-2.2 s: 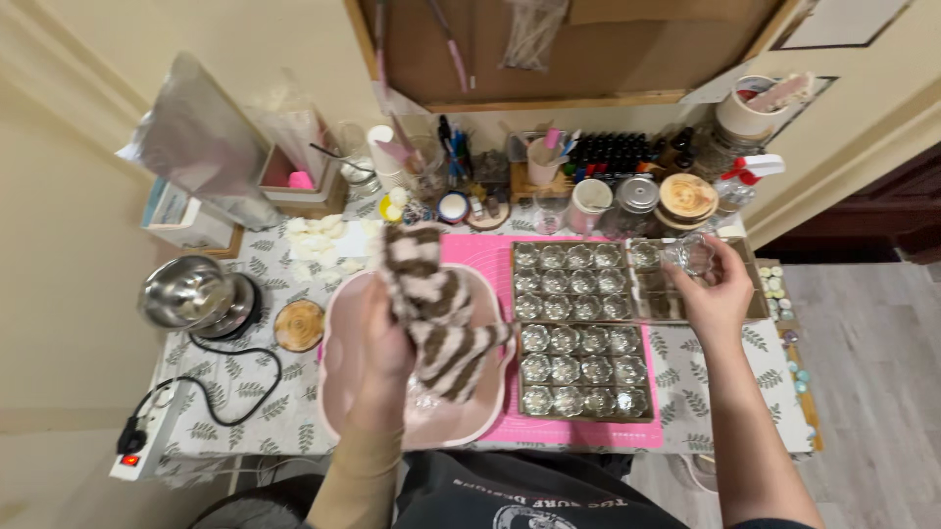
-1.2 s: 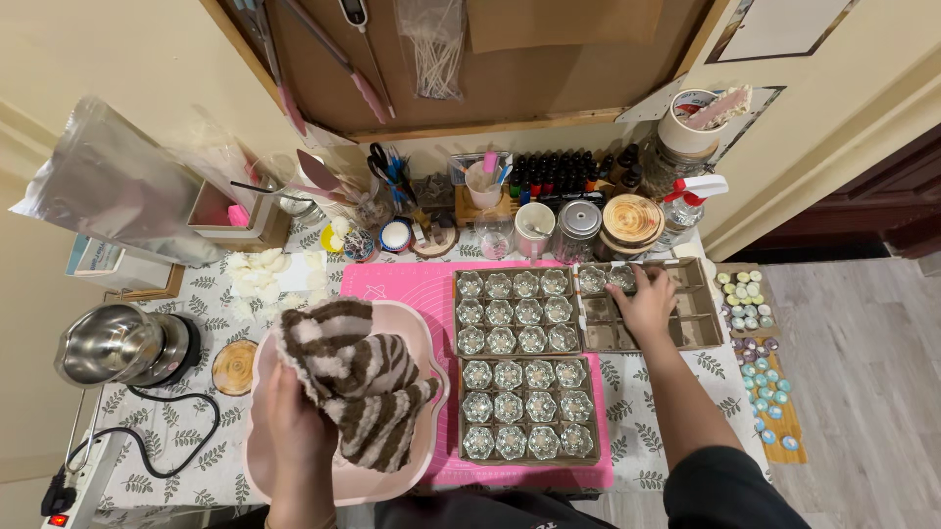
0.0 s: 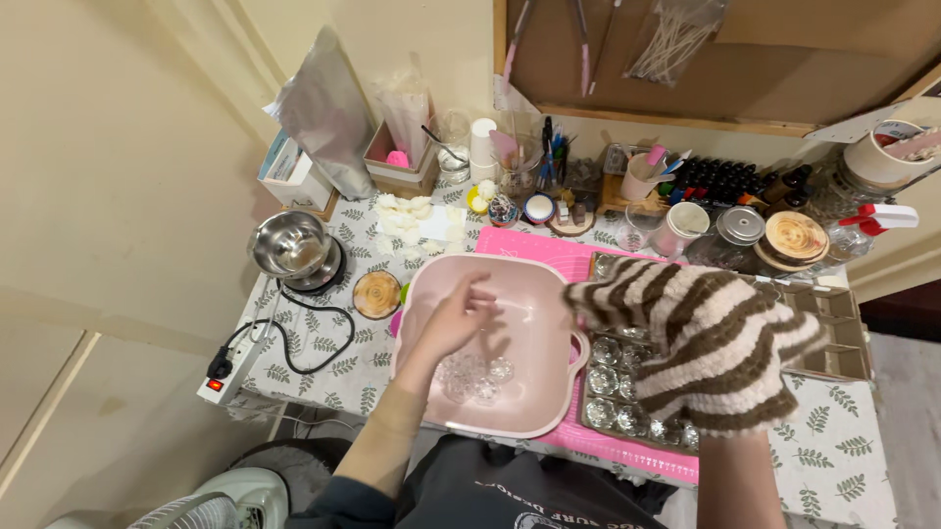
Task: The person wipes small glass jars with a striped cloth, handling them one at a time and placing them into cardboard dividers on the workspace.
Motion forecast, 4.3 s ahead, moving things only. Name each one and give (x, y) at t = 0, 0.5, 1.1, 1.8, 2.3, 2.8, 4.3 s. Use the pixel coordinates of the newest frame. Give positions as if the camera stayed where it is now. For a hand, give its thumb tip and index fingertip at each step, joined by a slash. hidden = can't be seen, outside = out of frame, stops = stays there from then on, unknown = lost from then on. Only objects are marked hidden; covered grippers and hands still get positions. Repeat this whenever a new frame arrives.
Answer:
brown and white striped cloth: (703, 341) (640, 373) (589, 353) (547, 332) (534, 312) (521, 312) (524, 326)
small clear glass jar: (498, 372) (501, 341) (505, 297) (570, 288) (589, 273) (522, 287) hidden
left hand: (500, 315)/(497, 280) (505, 379)/(512, 360) (498, 294)/(514, 279) (481, 269)/(493, 263) (487, 309)/(511, 301) (495, 305)/(506, 283) (501, 293)/(500, 261)
right hand: (706, 308)/(700, 299) (654, 350)/(651, 341) (571, 324)/(573, 312) (557, 283)/(552, 268) (593, 278)/(577, 267) (550, 302)/(549, 296) (521, 292)/(521, 279)

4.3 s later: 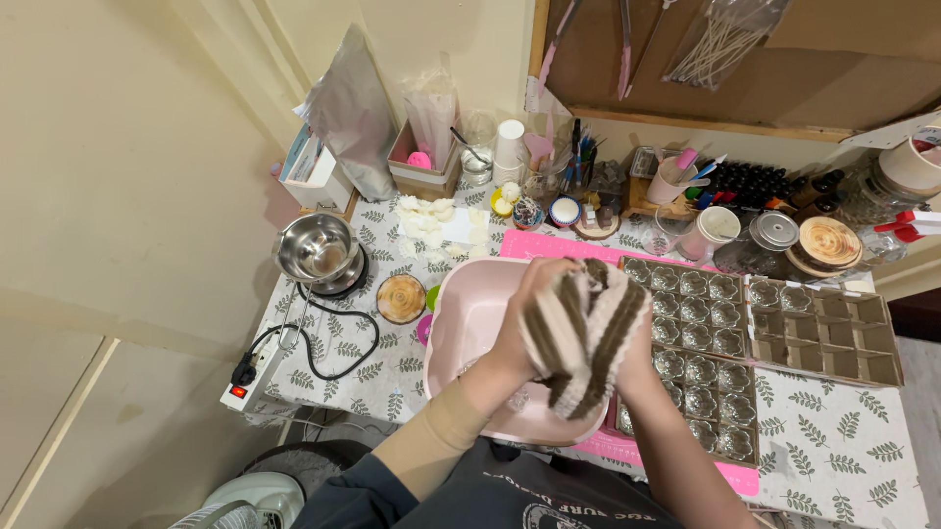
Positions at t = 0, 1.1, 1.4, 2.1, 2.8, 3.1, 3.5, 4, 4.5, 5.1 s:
brown and white striped cloth: (585, 332) (614, 319) (588, 313) (578, 338) (580, 339) (570, 329) (596, 334) (582, 332) (591, 322) (602, 315)
small clear glass jar: hidden (664, 246) (649, 261) hidden hidden hidden hidden hidden hidden hidden
left hand: (561, 299)/(560, 266) (546, 325)/(573, 320) (526, 324)/(557, 307) (558, 312)/(560, 284) (550, 297)/(548, 285) (536, 278)/(535, 294) (554, 283)/(553, 284) (562, 281)/(559, 299) (556, 276)/(560, 281) (571, 274)/(573, 257)
right hand: (581, 298)/(579, 285) (617, 264)/(632, 248) (622, 269)/(659, 259) (570, 311)/(566, 295) (570, 308)/(565, 291) (572, 310)/(571, 296) (570, 305)/(568, 291) (588, 308)/(586, 297) (589, 310)/(586, 297) (589, 302)/(589, 292)

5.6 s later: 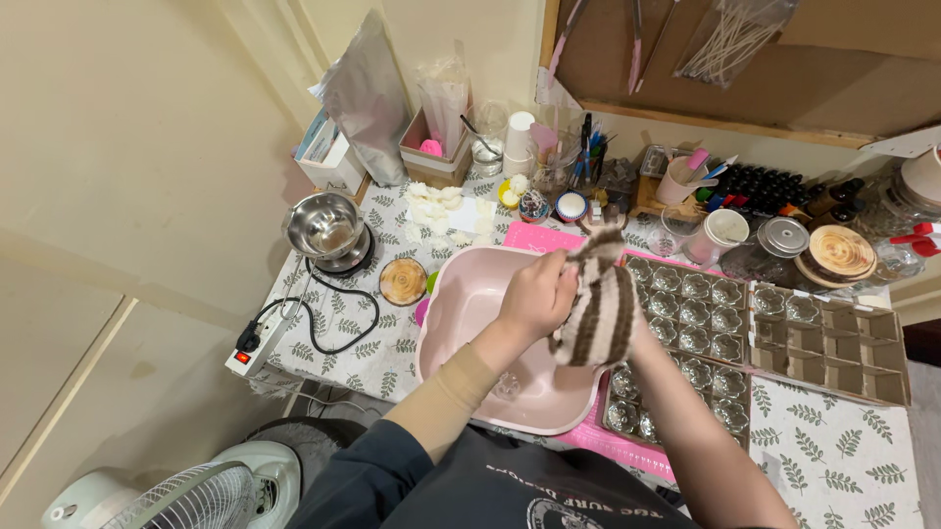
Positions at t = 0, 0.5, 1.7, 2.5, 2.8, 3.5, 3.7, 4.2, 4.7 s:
brown and white striped cloth: (597, 306) (571, 312) (590, 308) (586, 316) (559, 329) (576, 313) (586, 308) (560, 306) (573, 315)
left hand: (568, 266)/(565, 268) (564, 262)/(563, 276) (558, 269)/(563, 258) (553, 263)/(558, 263) (560, 283)/(566, 301) (550, 267)/(551, 279) (553, 264)/(555, 267) (550, 267)/(563, 283) (516, 242)/(556, 256)
right hand: (578, 283)/(576, 281) (583, 296)/(582, 286) (579, 277)/(573, 276) (571, 297)/(572, 292) (575, 301)/(578, 303) (586, 291)/(582, 288) (578, 285)/(570, 281) (578, 296)/(578, 282) (607, 321)/(607, 290)

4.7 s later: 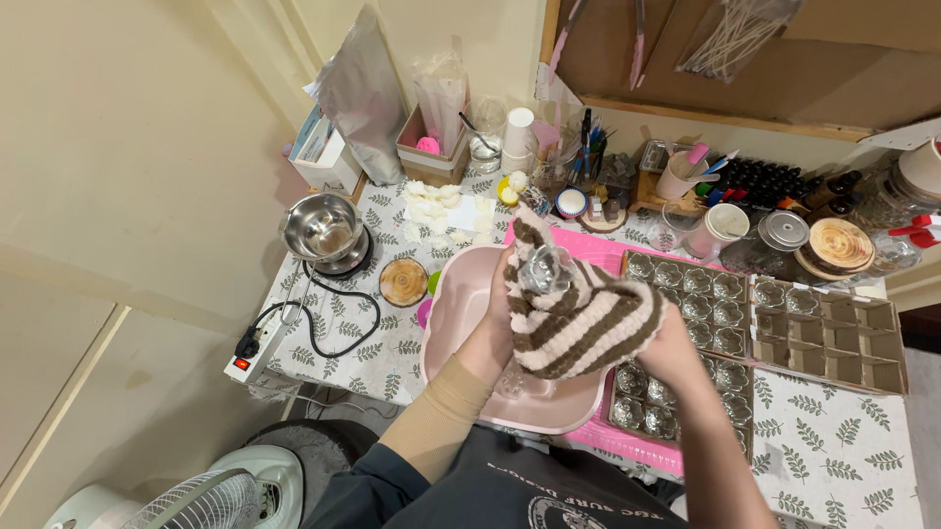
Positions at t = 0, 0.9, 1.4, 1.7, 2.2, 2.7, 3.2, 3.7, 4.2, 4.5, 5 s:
brown and white striped cloth: (578, 316) (574, 352) (614, 351) (638, 322) (639, 336) (631, 340) (632, 343) (642, 341) (640, 336) (620, 343) (635, 341)
small clear glass jar: (543, 272) (598, 287) (660, 290) (708, 300) (705, 304) (686, 299) (678, 298) (724, 309) (871, 330) (853, 312) (827, 304)
left hand: (519, 244)/(560, 257) (564, 250)/(586, 264) (597, 268)/(623, 283) (591, 261)/(624, 258) (634, 306)/(651, 285) (628, 313)/(640, 292) (636, 320)/(648, 296) (637, 316)/(651, 291) (612, 307)/(629, 295) (592, 318)/(609, 305) (605, 317)/(619, 305)
right hand: (612, 322)/(611, 290) (581, 303)/(617, 257) (629, 305)/(678, 264) (671, 314)/(730, 272) (671, 324)/(722, 274) (659, 319)/(705, 271) (656, 320)/(700, 274) (697, 336)/(729, 289) (843, 333)/(877, 319) (831, 318)/(868, 310) (809, 309)/(845, 297)

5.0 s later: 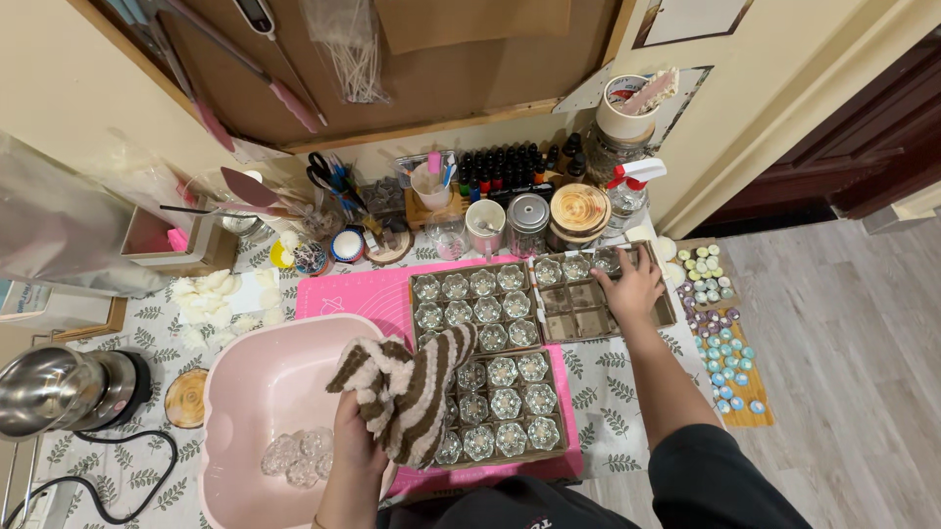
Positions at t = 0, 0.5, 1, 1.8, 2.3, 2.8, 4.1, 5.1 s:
brown and white striped cloth: (404, 389) (455, 373) (424, 372) (364, 406) (351, 420) (359, 392) (355, 411) (386, 415)
left hand: (363, 379)/(382, 357) (397, 365)/(416, 335) (326, 392)/(331, 363) (327, 448)/(324, 405) (276, 382)/(285, 381) (255, 427)/(273, 420) (273, 389)/(262, 322) (301, 454)/(296, 425)
right hand: (592, 274)/(617, 252) (508, 339)/(510, 320) (491, 331)/(448, 320) (372, 403)/(368, 392) (412, 360)/(397, 359) (436, 334)/(433, 326) (354, 398)/(358, 380) (359, 390)/(362, 372)

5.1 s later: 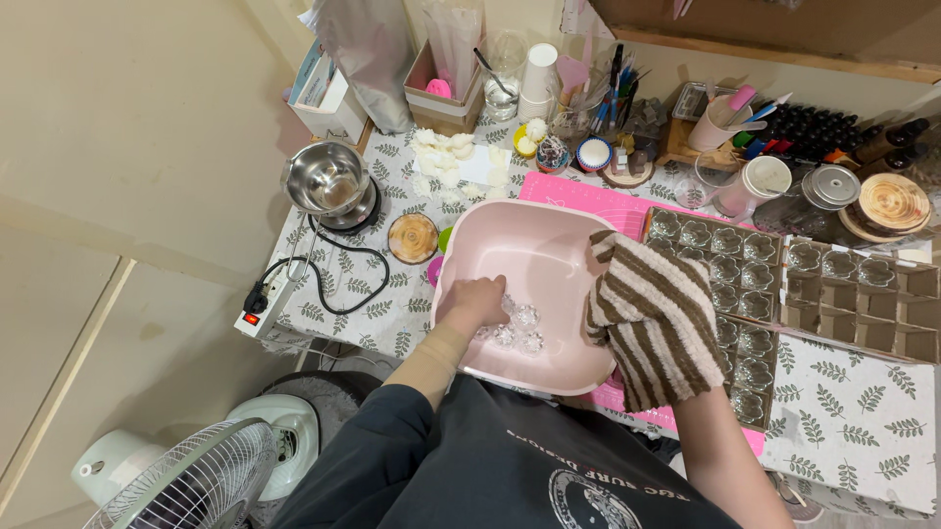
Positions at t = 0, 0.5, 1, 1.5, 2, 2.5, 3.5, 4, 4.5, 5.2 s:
brown and white striped cloth: (654, 316) (649, 313) (615, 301) (610, 289) (613, 279) (617, 280) (585, 271) (566, 263) (579, 284) (587, 266)
small clear glass jar: hidden (535, 258) (621, 259) (656, 259) hidden hidden (572, 228) (571, 213) (604, 242) (589, 240)
left hand: (500, 320)/(496, 295) (534, 281)/(531, 240) (579, 272)/(577, 234) (567, 282)/(585, 263) (598, 267)/(596, 235) (598, 268)/(609, 247) (543, 245)/(534, 211) (568, 245)/(565, 230) (584, 262)/(581, 234) (595, 260)/(596, 240)
right hand: (638, 283)/(637, 269) (622, 284)/(623, 266) (586, 269)/(589, 248) (614, 261)/(622, 238) (592, 249)/(606, 226) (601, 251)/(612, 228) (686, 273)/(656, 268) (607, 288)/(620, 255) (627, 262)/(625, 239) (629, 241)/(605, 228)

